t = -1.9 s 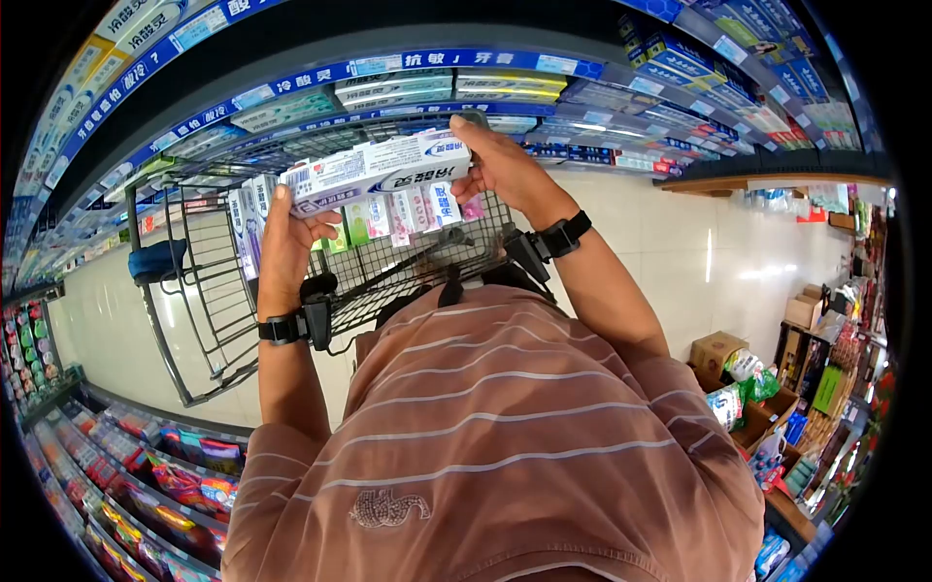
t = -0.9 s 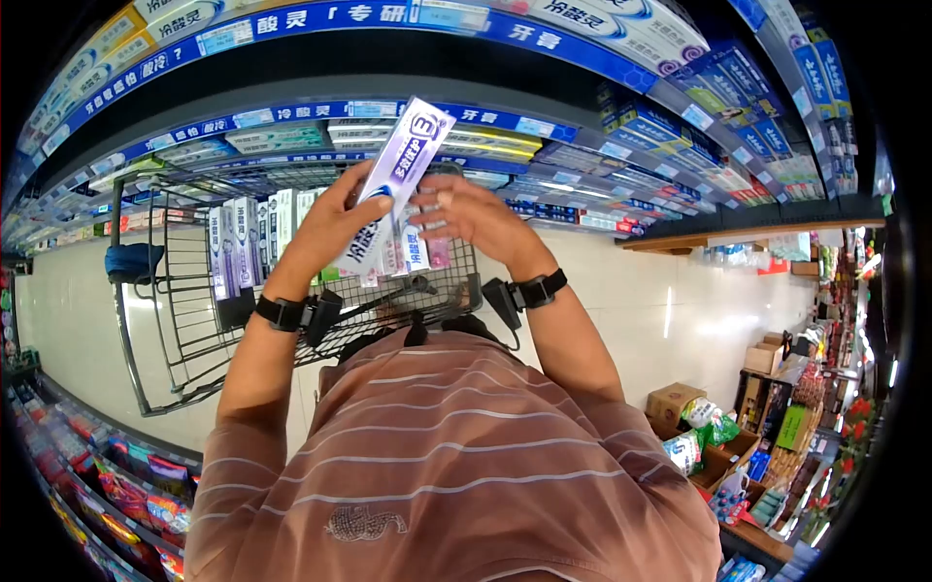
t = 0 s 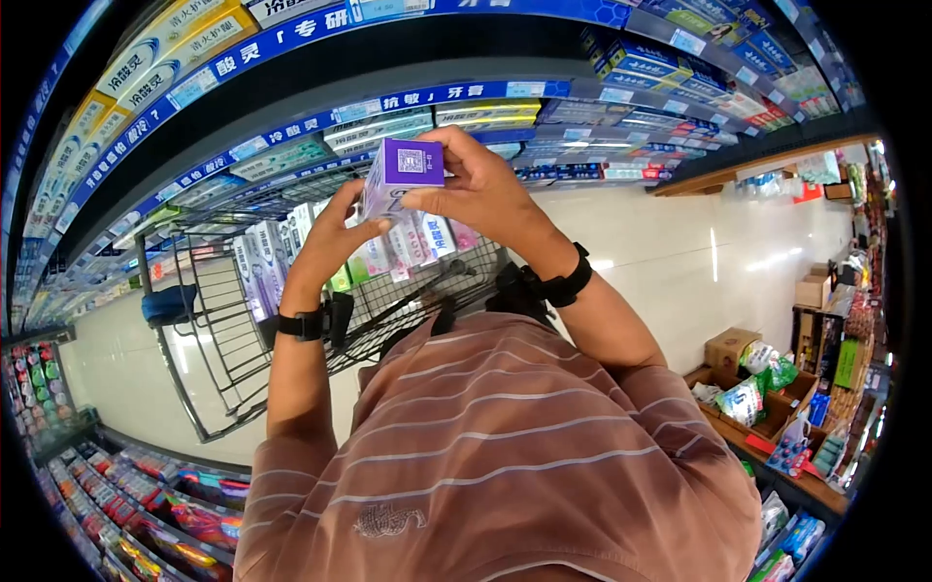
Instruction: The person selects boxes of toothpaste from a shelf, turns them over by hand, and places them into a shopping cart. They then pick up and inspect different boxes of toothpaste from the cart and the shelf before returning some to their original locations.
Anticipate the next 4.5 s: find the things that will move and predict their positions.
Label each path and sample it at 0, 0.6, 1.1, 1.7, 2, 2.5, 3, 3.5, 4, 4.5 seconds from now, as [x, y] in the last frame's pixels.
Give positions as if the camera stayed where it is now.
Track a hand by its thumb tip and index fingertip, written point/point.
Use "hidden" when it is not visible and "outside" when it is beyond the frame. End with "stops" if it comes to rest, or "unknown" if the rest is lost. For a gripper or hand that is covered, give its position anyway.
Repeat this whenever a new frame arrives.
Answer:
white and purple toothpaste box: [400, 178] [416, 206] [409, 198] [412, 189] [425, 186] [435, 185] [464, 190] [477, 192] [479, 193] [502, 126]
left hand: [391, 224]/[381, 185] [379, 209]/[398, 225] [326, 217]/[358, 193] [338, 221]/[351, 193] [349, 216]/[362, 187] [362, 206]/[375, 183] [403, 194]/[406, 184] [420, 194]/[426, 186] [415, 191]/[428, 203] [453, 121]/[443, 123]
right hand: [408, 201]/[412, 151] [473, 126]/[446, 125] [492, 123]/[465, 139] [499, 149]/[472, 129] [508, 157]/[483, 129] [519, 156]/[495, 135] [534, 171]/[512, 155] [540, 175]/[522, 164] [553, 169]/[534, 144] [587, 113]/[570, 96]

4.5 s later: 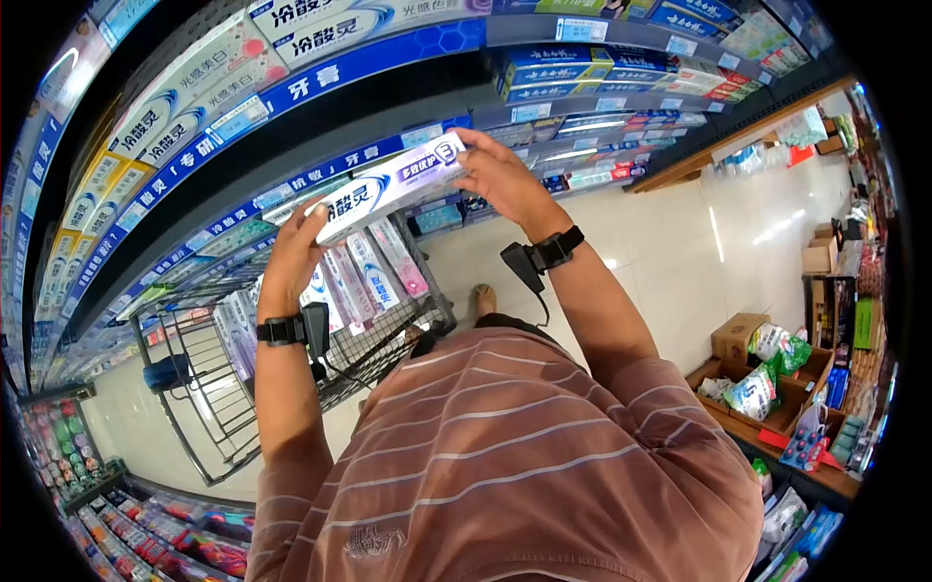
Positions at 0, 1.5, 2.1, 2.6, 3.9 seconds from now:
white and purple toothpaste box: [384, 186] [417, 102] stops
left hand: [321, 205]/[330, 197] [369, 128]/[354, 101] [291, 300]/[282, 299] [247, 366]/[258, 368] [216, 380]/[224, 371]
right hand: [461, 153]/[448, 135] [479, 136]/[480, 108] [424, 220]/[419, 217] [359, 272]/[360, 271] [320, 297]/[323, 293]

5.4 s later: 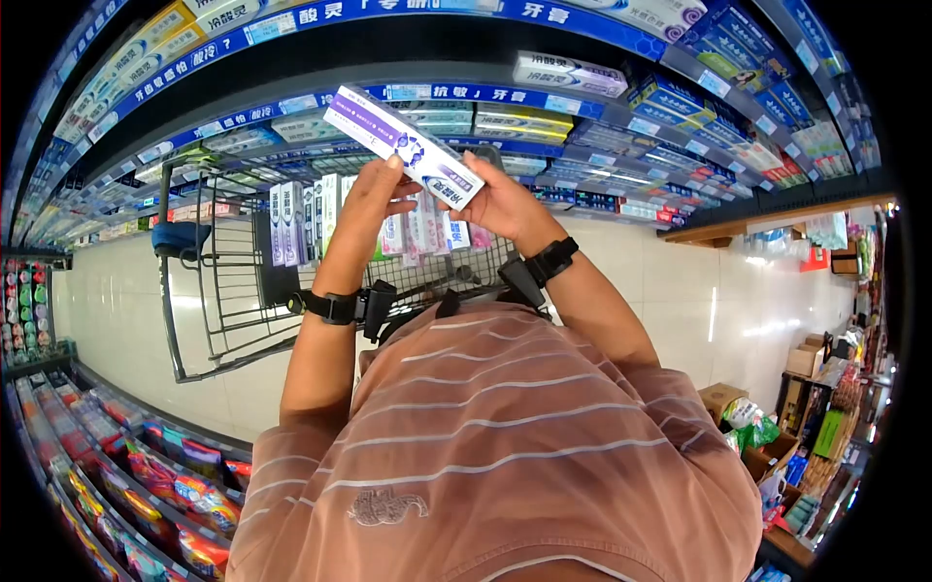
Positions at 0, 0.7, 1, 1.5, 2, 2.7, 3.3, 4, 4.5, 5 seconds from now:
white and purple toothpaste box: [405, 147] [385, 153] [395, 170] [407, 161] [406, 160] [421, 171] [465, 162] [540, 139] [572, 102] [568, 80]
left hand: [392, 159]/[407, 164] [362, 174]/[378, 157] [359, 178]/[389, 180] [318, 176]/[343, 165] [331, 176]/[346, 169] [334, 166]/[359, 188] [387, 143]/[407, 172] [494, 130]/[479, 115] [529, 103]/[514, 80] [535, 79]/[520, 62]
right hand: [470, 152]/[440, 164] [443, 158]/[432, 157] [459, 99]/[449, 96] [470, 110]/[458, 126] [487, 112]/[459, 131] [495, 130]/[474, 158] [548, 134]/[523, 156] [619, 143]/[604, 131] [640, 120]/[635, 102] [622, 100]/[626, 86]

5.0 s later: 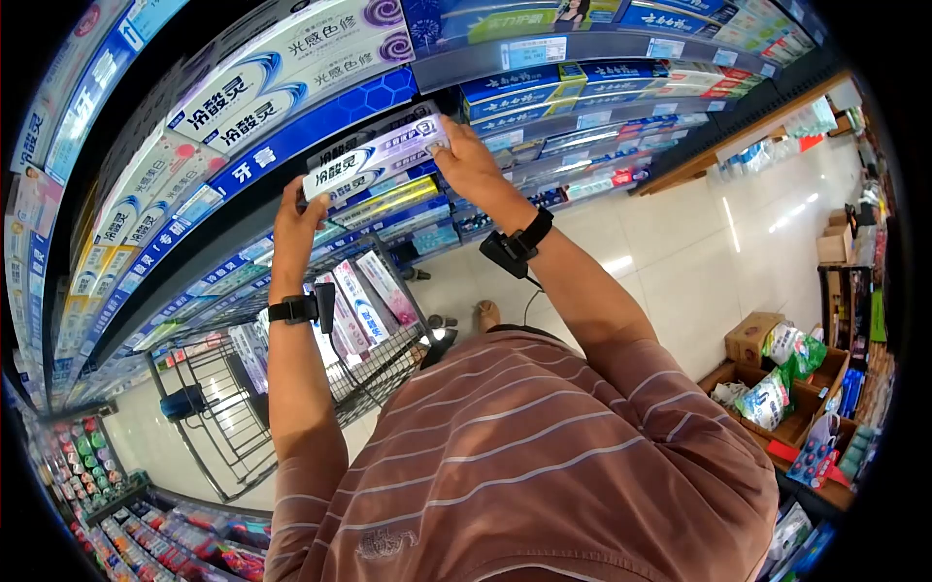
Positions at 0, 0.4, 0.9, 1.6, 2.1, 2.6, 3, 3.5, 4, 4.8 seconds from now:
white and purple toothpaste box: [374, 156] [373, 150] [385, 140] [400, 132] [391, 126] stops
white and purple toothpaste box: [255, 351] [255, 351] [255, 351] [255, 351] [255, 351] [255, 351] [255, 351] [254, 350] [235, 372] [238, 348]
left hand: [324, 197]/[311, 178] [327, 182]/[306, 164] [371, 172]/[330, 138] [391, 168]/[343, 121] [288, 256]/[258, 247] [264, 379]/[262, 386] [277, 375]/[266, 383] [285, 369]/[272, 377] [246, 391]/[256, 387] [289, 411]/[285, 386]
right hand: [435, 147]/[443, 118] [428, 146]/[442, 113] [442, 164]/[449, 128] [455, 168]/[463, 135] [415, 225]/[410, 221] [344, 313]/[347, 310] [346, 332]/[349, 329] [348, 341]/[352, 339] [342, 333]/[344, 330] [247, 358]/[241, 337]

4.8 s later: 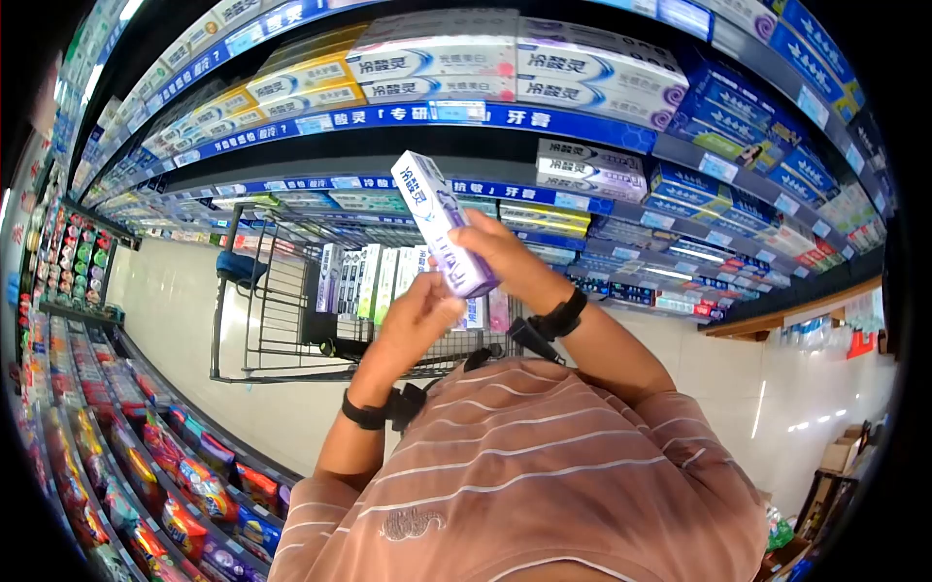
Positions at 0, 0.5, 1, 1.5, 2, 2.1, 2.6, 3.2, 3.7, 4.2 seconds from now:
white and purple toothpaste box: [443, 224] [517, 243] [521, 218] [530, 217] [532, 223] [534, 222] [545, 219] [548, 224] stops
left hand: [457, 300]/[447, 285] [464, 206]/[461, 170] [464, 186]/[465, 189] [466, 188]/[470, 185] [472, 195]/[478, 182] [472, 199]/[478, 181] [418, 189]/[438, 159] [269, 548]/[234, 522] [268, 572]/[255, 570] [353, 187]/[398, 112]
right hand: [454, 235]/[438, 222] [577, 236]/[512, 248] [625, 216]/[581, 220] [622, 217]/[586, 217] [617, 230]/[591, 218] [613, 231]/[591, 214] [621, 234]/[608, 209] [623, 242]/[612, 214] [622, 244]/[614, 216] [626, 244]/[621, 213]

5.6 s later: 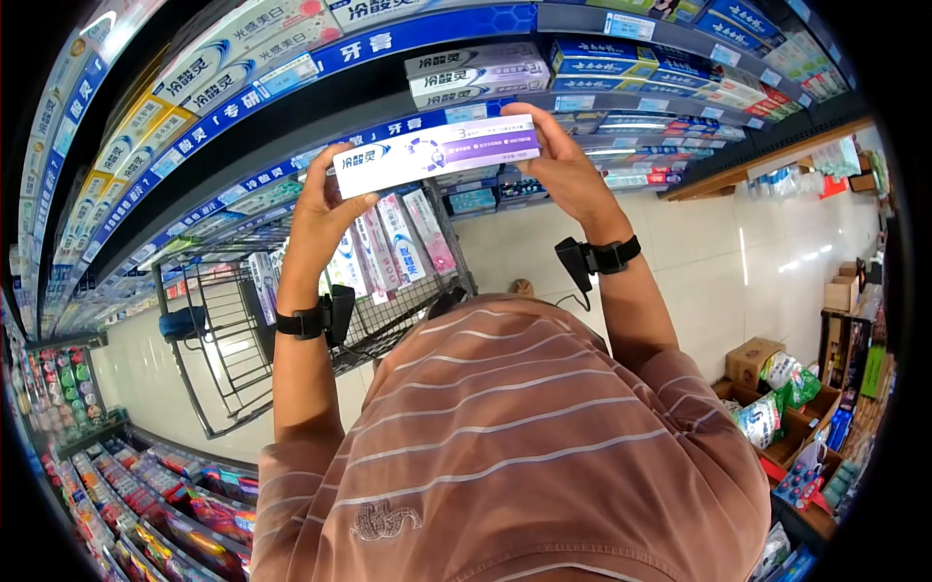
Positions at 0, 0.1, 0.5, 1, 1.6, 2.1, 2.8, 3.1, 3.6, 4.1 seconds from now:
left hand: [378, 198]/[352, 147] [378, 198]/[352, 146] [377, 202]/[355, 154] [376, 210]/[358, 157] [374, 204]/[360, 163] [375, 198]/[359, 154] [383, 202]/[366, 160] [382, 201]/[365, 159] [380, 197]/[365, 159] [380, 195]/[360, 150]
right hand: [523, 167]/[507, 110] [523, 165]/[508, 111] [515, 170]/[506, 117] [514, 174]/[506, 125] [510, 176]/[503, 125] [512, 173]/[506, 122] [489, 157]/[503, 130] [493, 157]/[503, 130] [495, 156]/[500, 131] [498, 152]/[500, 128]

